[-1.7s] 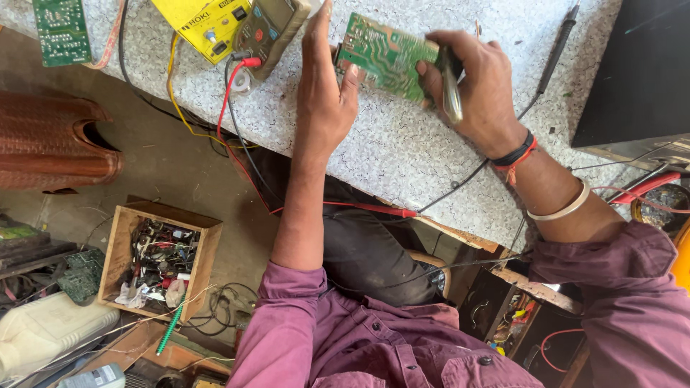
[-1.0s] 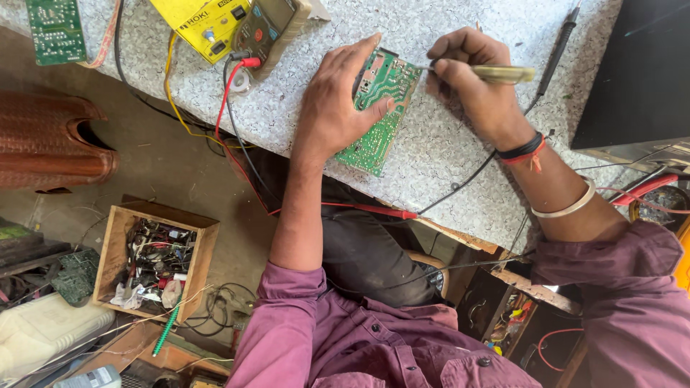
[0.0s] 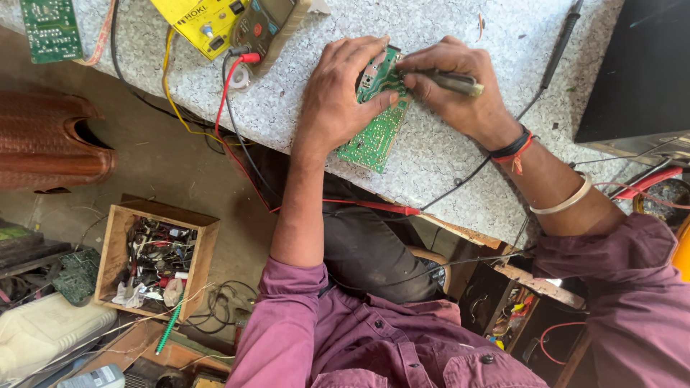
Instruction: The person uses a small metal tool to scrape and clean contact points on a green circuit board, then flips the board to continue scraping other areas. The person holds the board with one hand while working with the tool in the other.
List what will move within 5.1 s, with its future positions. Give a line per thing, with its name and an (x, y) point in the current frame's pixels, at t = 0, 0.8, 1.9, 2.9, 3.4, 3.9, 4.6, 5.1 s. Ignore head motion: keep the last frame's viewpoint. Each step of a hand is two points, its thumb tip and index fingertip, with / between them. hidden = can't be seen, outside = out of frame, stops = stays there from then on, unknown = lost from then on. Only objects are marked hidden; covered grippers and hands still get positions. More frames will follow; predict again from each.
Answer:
green circuit board: (377, 110) (378, 110) (378, 109) (383, 122) (390, 121) (394, 117) (400, 107) (405, 99)
small metal scraping tool: (446, 81) (448, 86) (444, 84) (427, 97) (434, 91) (438, 85) (448, 75) (456, 65)
left hand: (396, 101)/(384, 38) (398, 103)/(386, 38) (396, 99)/(382, 36) (352, 55)/(341, 17) (364, 81)/(367, 49) (361, 80)/(371, 39) (370, 75)/(364, 21) (352, 79)/(370, 28)
right hand: (403, 85)/(401, 65) (408, 88)/(406, 71) (405, 85)/(403, 66) (390, 102)/(402, 82) (395, 94)/(410, 73) (399, 88)/(411, 68) (410, 76)/(418, 59) (415, 63)/(421, 43)

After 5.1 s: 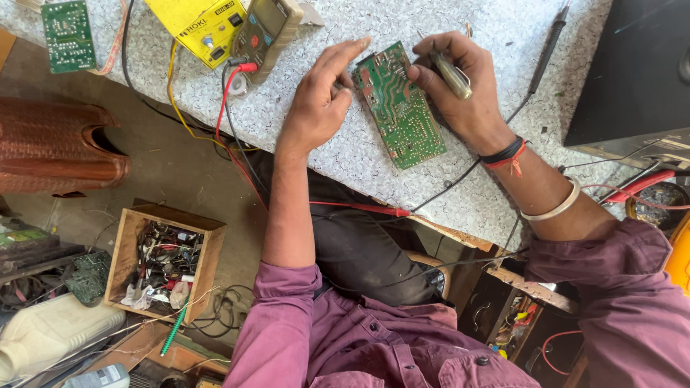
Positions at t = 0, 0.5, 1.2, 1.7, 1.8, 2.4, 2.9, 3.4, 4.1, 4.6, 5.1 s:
green circuit board: (400, 106) (394, 99) (399, 33) (389, 65) (388, 65) (388, 65) (388, 65) (388, 64) (387, 59) (399, 59) (378, 52)
small metal scraping tool: (448, 72) (441, 84) (471, 80) (466, 59) (467, 58) (462, 61) (461, 62) (460, 62) (467, 52) (481, 33) (480, 33)
left hand: (349, 86)/(365, 38) (367, 75)/(354, 62) (334, 72)/(325, 31) (352, 62)/(340, 38) (362, 68)/(342, 46) (363, 70)/(344, 49) (376, 78)/(338, 41) (364, 97)/(334, 32) (356, 92)/(338, 48) (368, 70)/(343, 71) (348, 64)/(336, 54)
right hand: (408, 70)/(414, 52) (405, 99)/(400, 62) (433, 64)/(438, 40) (423, 66)/(421, 46) (420, 67)/(419, 49) (419, 67)/(419, 49) (417, 69)/(416, 52) (418, 67)/(419, 52) (431, 52)/(432, 31) (465, 36)/outside (463, 38)/(459, 24)

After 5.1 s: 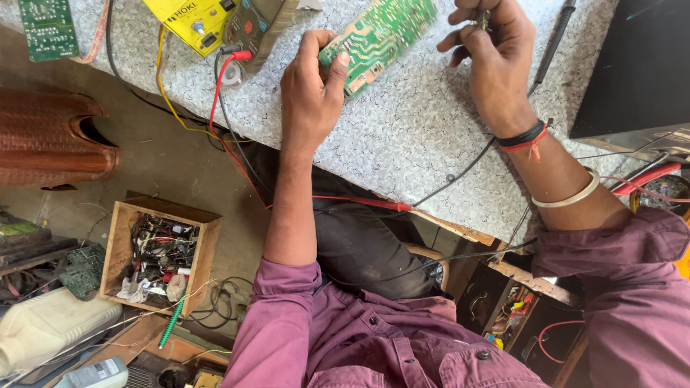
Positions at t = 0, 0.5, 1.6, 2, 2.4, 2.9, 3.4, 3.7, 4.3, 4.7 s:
small metal scraping tool: (484, 19) (434, 78) (417, 89) hidden hidden hidden hidden hidden hidden hidden
left hand: (347, 52)/(333, 41) (359, 61)/(338, 28) (363, 58)/(344, 31) stops
right hand: (466, 24)/(462, 9) (414, 76)/(398, 56) (405, 102)/(377, 74) (410, 102)/(386, 79) (410, 100)/(386, 78) (408, 100)/(388, 79) stops

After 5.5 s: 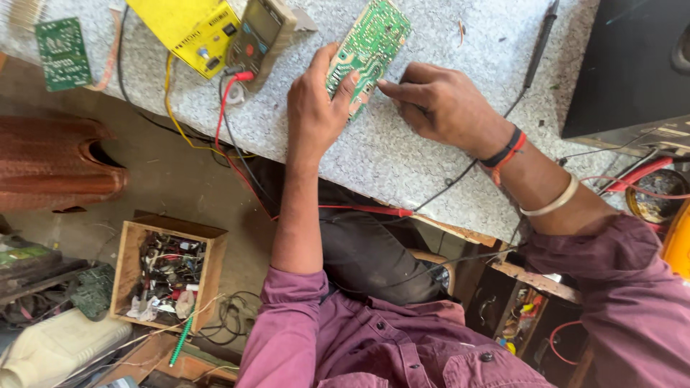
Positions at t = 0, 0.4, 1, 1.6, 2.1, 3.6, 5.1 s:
green circuit board: (368, 55) (368, 55) (367, 56) (372, 58) (370, 57) (342, 59) (354, 82)
small metal scraping tool: hidden hidden hidden hidden (408, 101) (385, 81) (408, 46)
left hand: (360, 70)/(343, 48) (358, 70)/(341, 48) (360, 71)/(343, 48) (361, 75)/(346, 53) (362, 69)/(346, 45) (347, 99)/(334, 70) (333, 106)/(340, 65)
right hand: (406, 106)/(381, 86) (403, 104)/(379, 84) (403, 106)/(379, 87) (398, 114)/(371, 78) (402, 115)/(373, 81) (370, 91)/(372, 73) (384, 63)/(386, 31)

